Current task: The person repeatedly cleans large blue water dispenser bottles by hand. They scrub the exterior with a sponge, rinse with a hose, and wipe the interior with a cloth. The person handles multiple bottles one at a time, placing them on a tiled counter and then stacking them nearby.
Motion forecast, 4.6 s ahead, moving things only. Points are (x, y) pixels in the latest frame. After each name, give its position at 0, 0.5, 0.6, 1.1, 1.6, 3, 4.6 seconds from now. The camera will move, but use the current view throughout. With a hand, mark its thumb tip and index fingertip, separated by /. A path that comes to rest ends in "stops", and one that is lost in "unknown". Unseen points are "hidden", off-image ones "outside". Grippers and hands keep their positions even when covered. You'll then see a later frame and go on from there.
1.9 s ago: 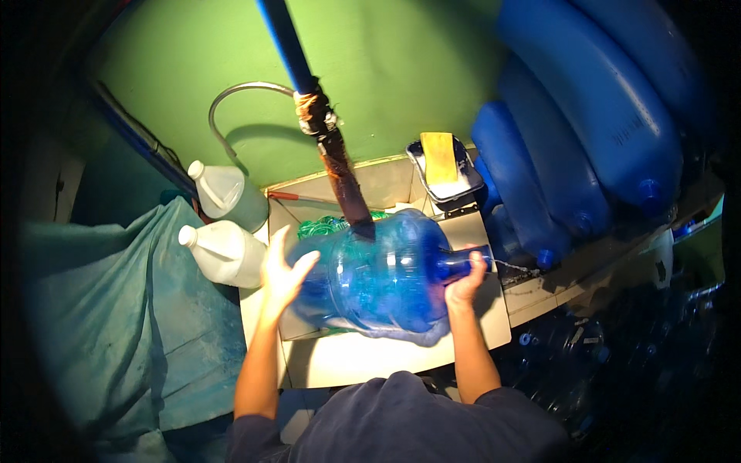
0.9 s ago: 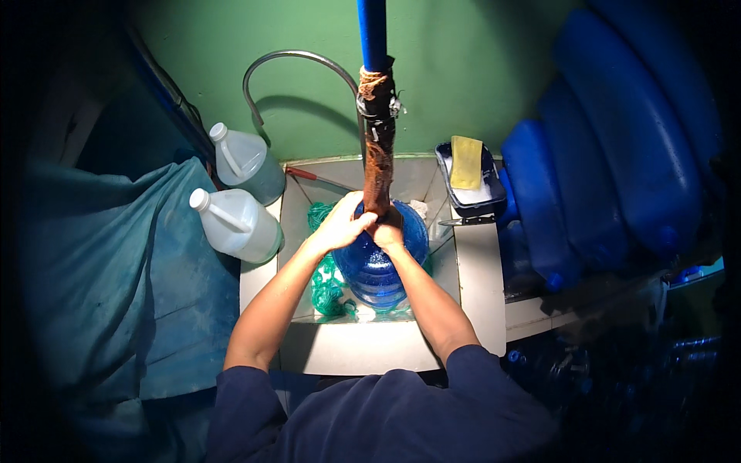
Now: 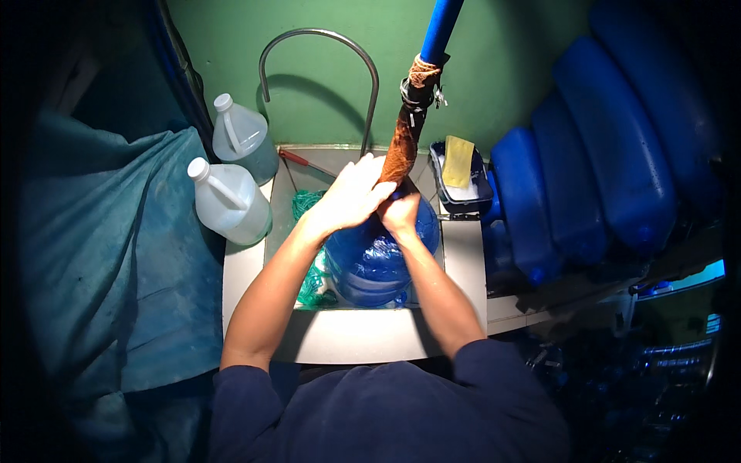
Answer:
dark blue water bottle: (380, 249) (380, 240) (372, 239) (423, 260) (384, 237) (235, 328) (267, 309)
left hand: (391, 188)/(391, 165) (380, 186)/(371, 184) (372, 153)/(372, 146) (335, 248)/(333, 225) (306, 281)/(283, 224) (296, 412)/(227, 342) (315, 406)/(248, 340)
right hand: (363, 199)/(372, 186) (355, 209)/(366, 192) (358, 216)/(370, 197) (578, 249)/(570, 222) (530, 227)/(506, 218) (388, 306)/(391, 301) (317, 271)/(307, 274)

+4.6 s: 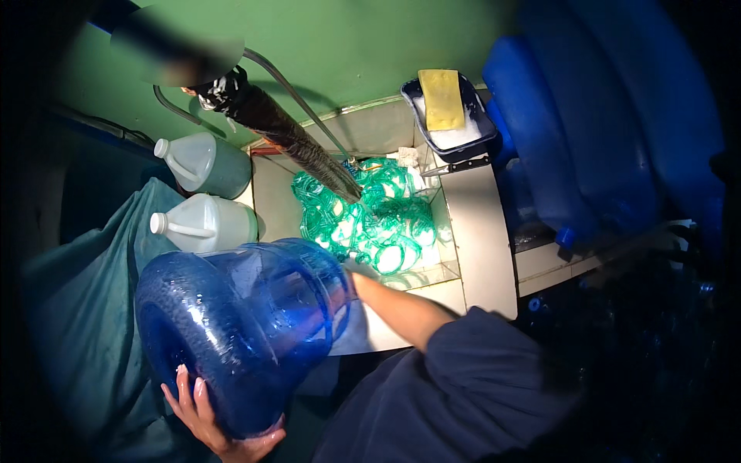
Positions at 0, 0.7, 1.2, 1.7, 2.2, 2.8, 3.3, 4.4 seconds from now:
dark blue water bottle: (249, 324) (236, 273) (208, 241) (221, 217) (222, 231) (416, 291) (698, 370) (680, 254)
left hand: (278, 421)/(198, 379) (242, 429)/(134, 365) (187, 392)/(92, 309) (169, 362)/(108, 315) (165, 389)/(80, 332) (294, 370)/(244, 324) (469, 320)/(498, 282) (450, 330)/(484, 287)
right hand: (315, 260)/(307, 263) (348, 227)/(329, 222) (315, 236)/(291, 230) (318, 220)/(291, 214) (372, 212)/(346, 207) (562, 293)/(567, 281) unknown

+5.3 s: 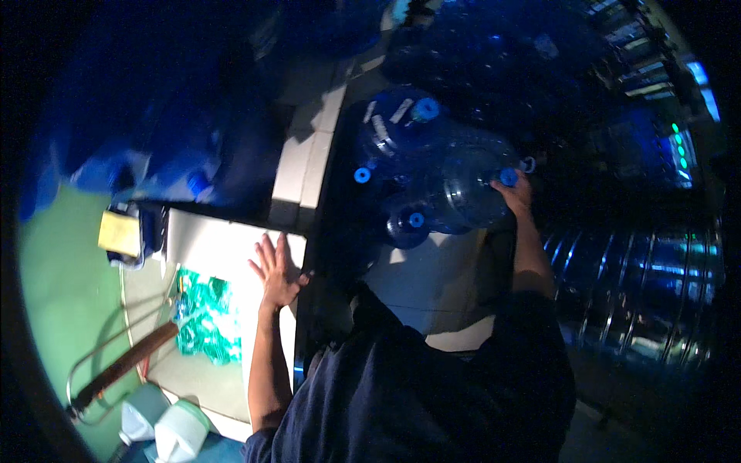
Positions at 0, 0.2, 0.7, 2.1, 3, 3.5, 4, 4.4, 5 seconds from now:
pale blue water bottle: (469, 183) (475, 188) (413, 285) (217, 343) (220, 346) (218, 342) (218, 343) (211, 328) (212, 322)
black-handled knife: (163, 237) (163, 237) (163, 237) (182, 271) (199, 329) (195, 305) (210, 241) stops
yellow sponge: (119, 233) (119, 233) (119, 233) (119, 233) (119, 233) (119, 233) (119, 233) (119, 233) (133, 220)
blue bottle cap: (508, 177) (531, 188) outside (190, 373) (190, 377) (188, 372) (181, 379) (171, 367) (170, 361)
left hand: (309, 276)/(279, 236) (314, 272)/(284, 233) (263, 373)/(204, 318) (177, 358)/(183, 357) (179, 359)/(186, 361) (173, 355)/(182, 358) (195, 368)/(170, 354) (184, 337)/(174, 346) (181, 333)/(172, 341)
right hand: (490, 184)/(509, 171) (515, 184)/(533, 175) (551, 387)/(608, 210) (198, 272)/(183, 266) (208, 323)/(200, 319) (201, 304)/(193, 299) (167, 336)/(157, 320) (138, 295)/(117, 280) (125, 238)/(131, 240)

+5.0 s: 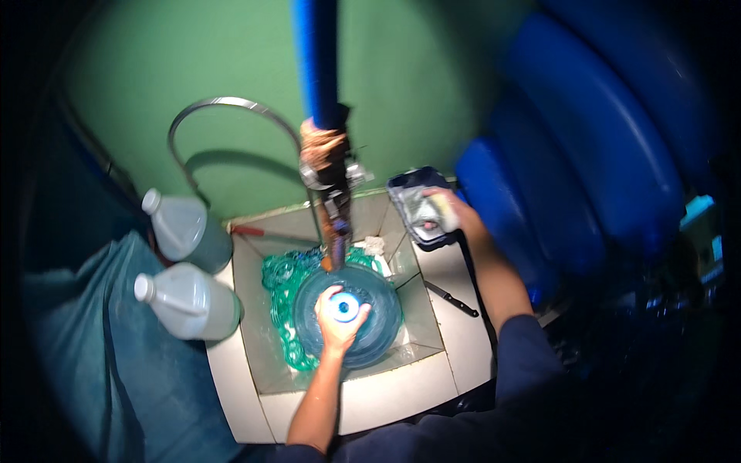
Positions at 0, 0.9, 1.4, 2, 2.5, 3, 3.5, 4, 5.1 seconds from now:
pale blue water bottle: (347, 315) (321, 325) (305, 315) (308, 315) (295, 339) (295, 342) (333, 307) (334, 303) (332, 317)
yellow sponge: (443, 210) (384, 295) (387, 300) (391, 306) (421, 278) (400, 316) (390, 328) (418, 206) (422, 210)
blue bottle cap: (344, 307) (309, 320) (302, 306) (290, 305) (140, 363) (178, 431) (320, 316) (324, 304) (286, 338)
left hand: (358, 301)/(334, 287) (365, 332)/(353, 311) (353, 317)/(332, 298) (354, 320)/(337, 293) (189, 352)/(182, 327) (265, 347)/(227, 314) (355, 293)/(327, 283) (355, 296)/(333, 275) (354, 293)/(325, 270)
right hand: (418, 200)/(411, 205) (370, 293)/(367, 285) (378, 293)/(373, 298) (371, 295)/(362, 297) (418, 270)/(405, 276) (400, 300)/(389, 301) (389, 314)/(384, 305) (412, 219)/(416, 196) (308, 285)/(321, 273)

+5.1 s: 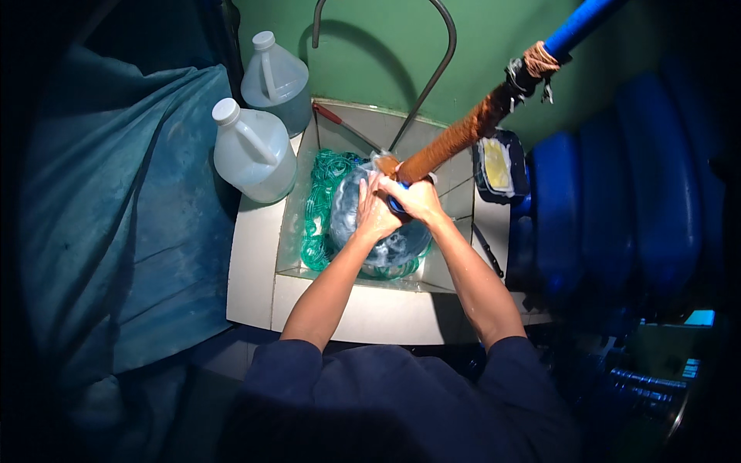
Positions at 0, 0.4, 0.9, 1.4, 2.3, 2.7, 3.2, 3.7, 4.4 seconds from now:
pale blue water bottle: (380, 222) (384, 217) (385, 215) (385, 214) (398, 222) (393, 222) (398, 218) (394, 222) (405, 214)
blue hose with cloth-wrapped end: (521, 79) (521, 79) (526, 80) (531, 79) (505, 81) (499, 80) (504, 83) (521, 90) (517, 92)
blue bottle cap: (397, 199) (410, 229) (426, 266) stops
left hand: (410, 208)/(392, 176) (411, 210)/(393, 185) (418, 204)/(403, 180) (421, 209)/(407, 187) (426, 172)/(423, 162) (425, 174)/(420, 163) (428, 182)/(425, 159) (468, 177)/(456, 144) (454, 164)/(446, 145)
right hand: (383, 179)/(395, 175) (386, 188)/(394, 185) (450, 192)/(450, 196) (412, 173)/(414, 170) (378, 183)/(386, 168) (379, 182)/(390, 168) (401, 167)/(411, 158) (404, 167)/(412, 151) (437, 143)/(427, 133)

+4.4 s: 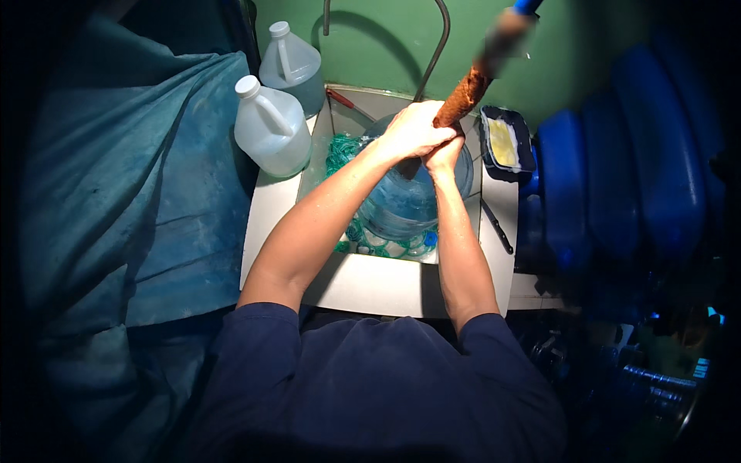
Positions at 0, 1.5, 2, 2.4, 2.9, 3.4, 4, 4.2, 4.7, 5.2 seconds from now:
pale blue water bottle: (413, 185) (417, 191) (418, 187) (426, 181) (456, 236) (418, 173) (371, 109) (359, 104) (347, 100) (352, 105)
left hand: (456, 133)/(448, 117) (450, 142)/(438, 124) (425, 106)/(426, 104) (349, 126)/(337, 123) (345, 201)/(360, 183) (290, 226)/(282, 153) (299, 374)/outside (209, 318)/(376, 21) (153, 255)/outside (183, 284)/outside
right hand: (441, 117)/(432, 109) (434, 124)/(433, 117) (415, 142)/(424, 132) (516, 192)/(536, 174) (607, 299)/(607, 292) (528, 221)/(530, 211) (417, 199)/(404, 180) (417, 197)/(403, 177) (391, 198)/(387, 174) (414, 198)/(397, 180)

